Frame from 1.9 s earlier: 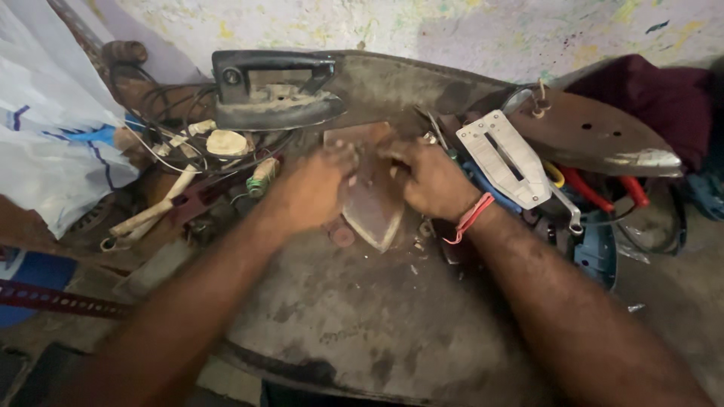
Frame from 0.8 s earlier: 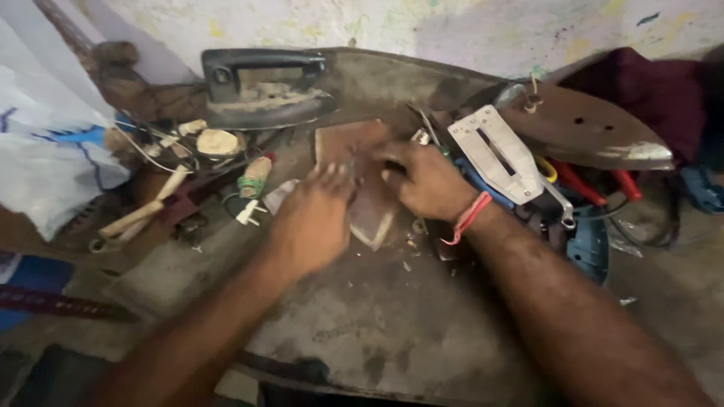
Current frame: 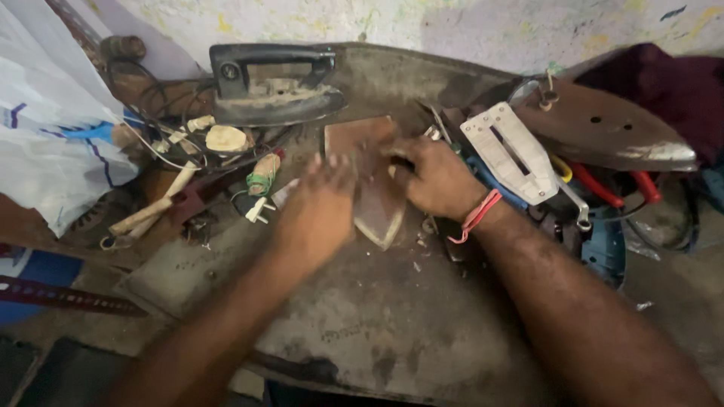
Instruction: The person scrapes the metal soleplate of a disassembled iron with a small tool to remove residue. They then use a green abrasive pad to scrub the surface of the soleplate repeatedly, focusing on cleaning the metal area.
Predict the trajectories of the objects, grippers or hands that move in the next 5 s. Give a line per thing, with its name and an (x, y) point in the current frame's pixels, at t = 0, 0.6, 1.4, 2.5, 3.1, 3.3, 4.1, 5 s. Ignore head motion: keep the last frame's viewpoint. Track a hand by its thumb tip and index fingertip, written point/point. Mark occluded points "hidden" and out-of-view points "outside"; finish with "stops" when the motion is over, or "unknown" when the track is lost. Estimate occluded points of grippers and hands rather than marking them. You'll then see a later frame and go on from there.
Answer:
small green abrasive pad: (342, 147) (334, 133) (347, 147) hidden hidden (346, 198) hidden (360, 202)
left hand: (346, 198)/(349, 157) (338, 168)/(337, 147) (345, 180)/(345, 147) (334, 180)/(329, 174) (343, 170)/(340, 149) (353, 240)/(354, 202) (335, 159)/(332, 147) (361, 244)/(361, 206)

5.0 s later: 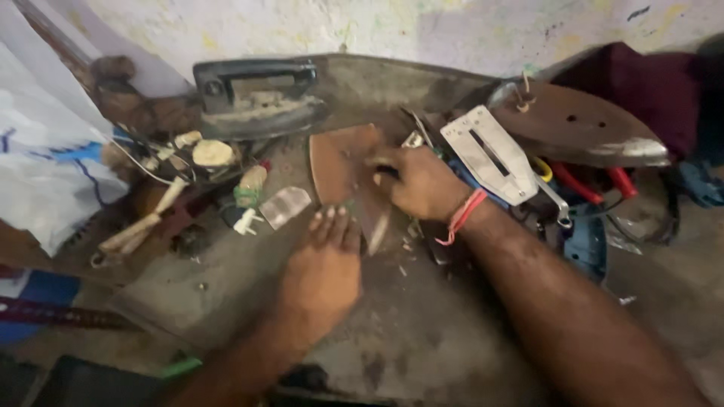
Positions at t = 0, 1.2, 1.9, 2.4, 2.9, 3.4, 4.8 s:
small green abrasive pad: (345, 209) (344, 206) (340, 184) (347, 212) (344, 185) (340, 157) (373, 129)
left hand: (347, 251)/(346, 213) (346, 245)/(346, 209) (336, 217)/(335, 179) (339, 248)/(343, 210) (338, 235)/(338, 201) (330, 192)/(328, 166) (356, 130)/(366, 126)
right hand: (381, 180)/(365, 162) (383, 178)/(365, 163) (382, 181)/(367, 166) (383, 180)/(368, 166) (380, 177)/(366, 161) (381, 177)/(364, 163) (372, 142)/(380, 106)

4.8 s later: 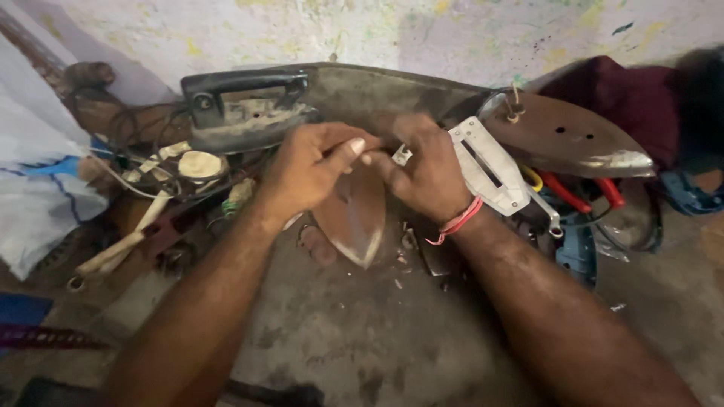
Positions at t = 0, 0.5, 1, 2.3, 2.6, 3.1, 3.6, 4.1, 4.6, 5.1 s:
small green abrasive pad: (374, 145) (367, 147) (362, 148) (365, 139) (367, 156) (370, 187) (374, 194) (375, 189) (374, 177) (375, 147)
left hand: (357, 146)/(367, 141) (331, 135)/(324, 117) (333, 136)/(330, 127) (331, 130)/(329, 129) (334, 128)/(328, 133) (332, 127)/(329, 128) (331, 128)/(328, 131) stops
right hand: (373, 158)/(381, 122) (393, 157)/(377, 134) (365, 187)/(350, 169) (365, 192)/(358, 179) (369, 206)/(354, 188) (382, 227)/(363, 204) (384, 237)/(366, 211) (381, 238)/(361, 208) (372, 209)/(366, 200) (375, 189)/(375, 183)

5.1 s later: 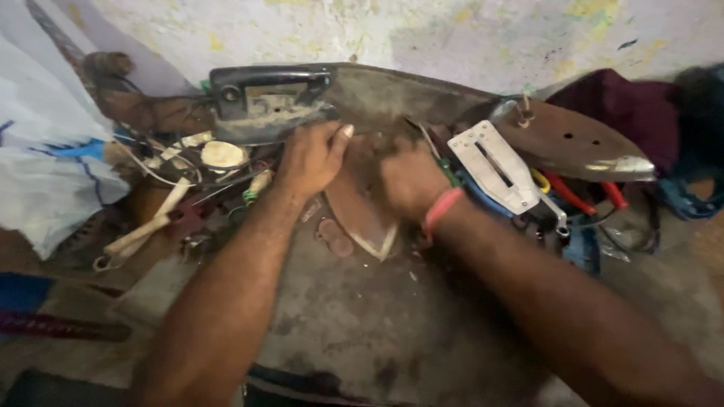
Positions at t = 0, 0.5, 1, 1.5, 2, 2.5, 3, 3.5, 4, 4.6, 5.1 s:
small green abrasive pad: (388, 148) (382, 148) (390, 173) (387, 224) (355, 202) (354, 202) (372, 223) (377, 222) (361, 203) (365, 207) (376, 219)
right hand: (387, 189)/(386, 183) (379, 188)/(380, 184) (393, 217)/(381, 196) (392, 263)/(368, 231) (371, 258)/(340, 226) (375, 256)/(340, 220) (392, 276)/(354, 237) (399, 281)/(359, 244) (381, 267)/(347, 228) (387, 263)/(353, 225) (396, 277)/(357, 231)

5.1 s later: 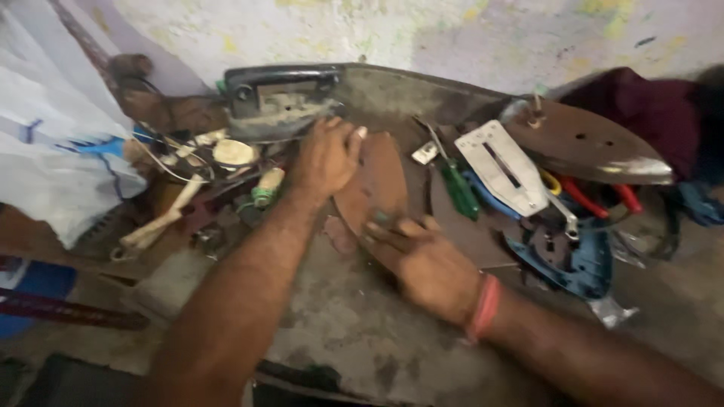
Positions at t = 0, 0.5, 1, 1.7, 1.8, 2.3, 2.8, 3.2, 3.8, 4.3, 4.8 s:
small green abrasive pad: (381, 217) (388, 182) (396, 145) (385, 175) (384, 180) (384, 188) (368, 139) (373, 139) (380, 140) (380, 143) (381, 148)
left hand: (363, 128)/(353, 135) (360, 125)/(351, 123) (383, 154)/(386, 134) (350, 131)/(349, 119) (348, 134)/(351, 122) (350, 134)/(352, 128) stops
right hand: (400, 275)/(362, 229) (380, 219)/(369, 212) (405, 157)/(409, 150) (401, 199)/(376, 177) (396, 210)/(368, 187) (401, 238)/(394, 211) (380, 178)/(382, 164) (398, 203)/(401, 196) (397, 175)/(394, 164) (394, 180)/(396, 170) (390, 197)/(386, 171)

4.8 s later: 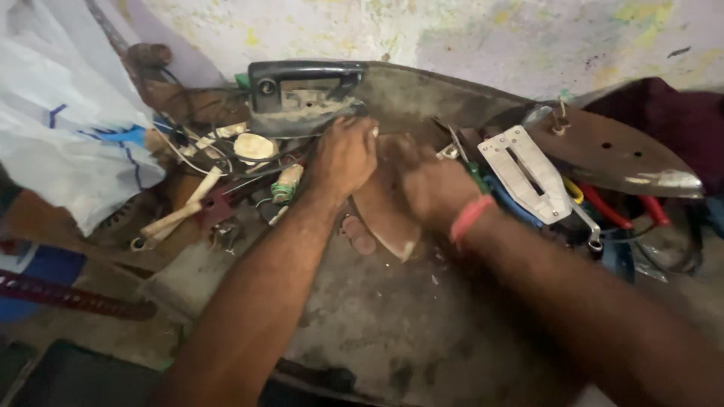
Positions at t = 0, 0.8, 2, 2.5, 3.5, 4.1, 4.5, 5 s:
small green abrasive pad: (405, 147) (416, 175) (410, 202) (412, 212) (411, 158) (413, 145) (411, 208) (413, 208)
right hand: (411, 197)/(407, 170) (420, 216)/(414, 187) (422, 254)/(427, 238) (420, 251)/(415, 219) (420, 211)/(424, 202) (419, 179)/(422, 176) (431, 247)/(410, 208) (426, 251)/(405, 204)

